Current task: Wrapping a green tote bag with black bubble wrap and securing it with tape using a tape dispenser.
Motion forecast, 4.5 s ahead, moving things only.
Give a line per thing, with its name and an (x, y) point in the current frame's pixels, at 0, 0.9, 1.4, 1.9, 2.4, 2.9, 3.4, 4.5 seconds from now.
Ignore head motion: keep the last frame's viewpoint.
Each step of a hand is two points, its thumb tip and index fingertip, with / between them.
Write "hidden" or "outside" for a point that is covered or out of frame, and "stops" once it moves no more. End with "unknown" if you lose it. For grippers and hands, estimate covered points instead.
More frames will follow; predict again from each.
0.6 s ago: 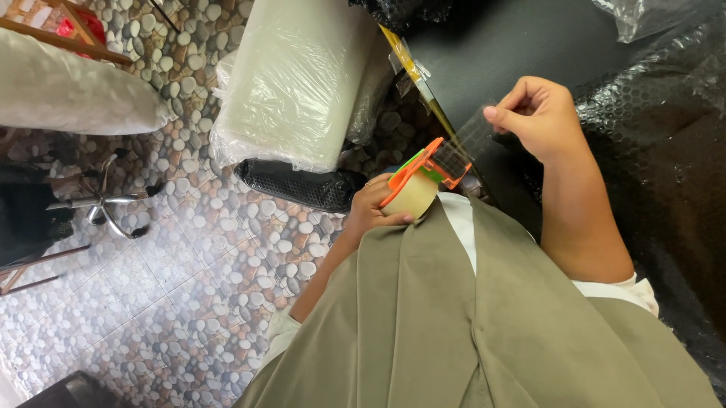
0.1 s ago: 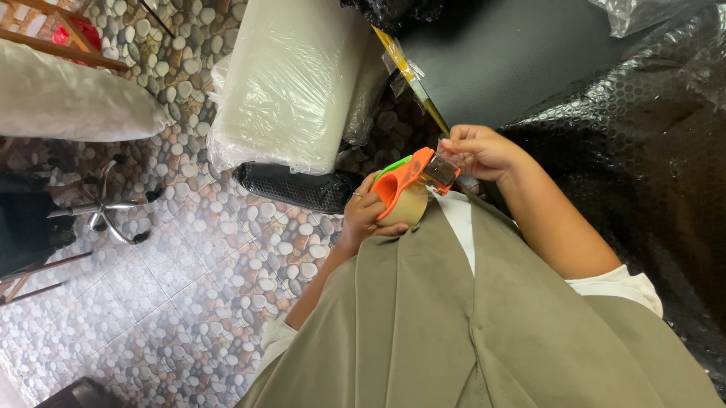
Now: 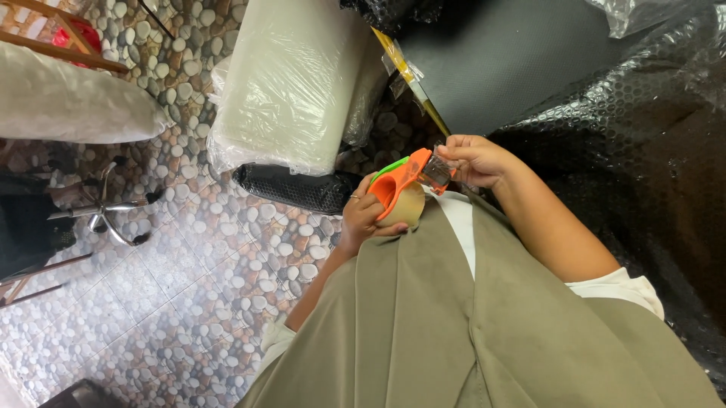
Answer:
orange and green tape dispenser with tape roll: (405, 188) (372, 183) (371, 186) (376, 176) (378, 182) (375, 194) (389, 196) (373, 196)
clear tape strip: (446, 162) (430, 123) hidden hidden hidden hidden hidden hidden
left hand: (408, 225)/(385, 216) (375, 214)/(367, 204) (373, 215)/(367, 203) (381, 206)/(367, 204) (382, 210)/(366, 210) (388, 220)/(364, 223) (382, 219)/(359, 221) (363, 226)/(357, 223)
right hand: (439, 148)/(449, 154) (432, 123)/(439, 124) (433, 118)/(456, 119) (406, 159)/(406, 135) (410, 164)/(413, 164) (394, 188)/(403, 183) (459, 137)/(472, 134) (449, 149)/(460, 148)

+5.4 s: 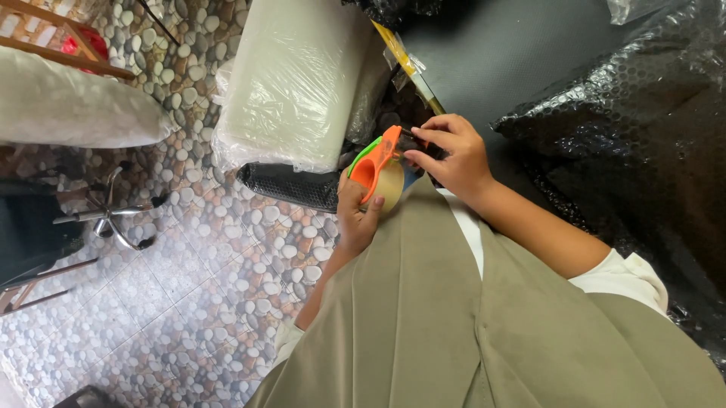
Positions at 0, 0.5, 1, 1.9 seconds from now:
orange and green tape dispenser with tape roll: (380, 170) (382, 166) (395, 176) (395, 188)
left hand: (379, 197)/(371, 203) (391, 191)/(371, 199) (397, 199)/(377, 199) (387, 212)/(378, 213)
right hand: (409, 148)/(415, 131) (416, 151)/(421, 153) (421, 170)/(428, 167) (427, 159)/(439, 165)

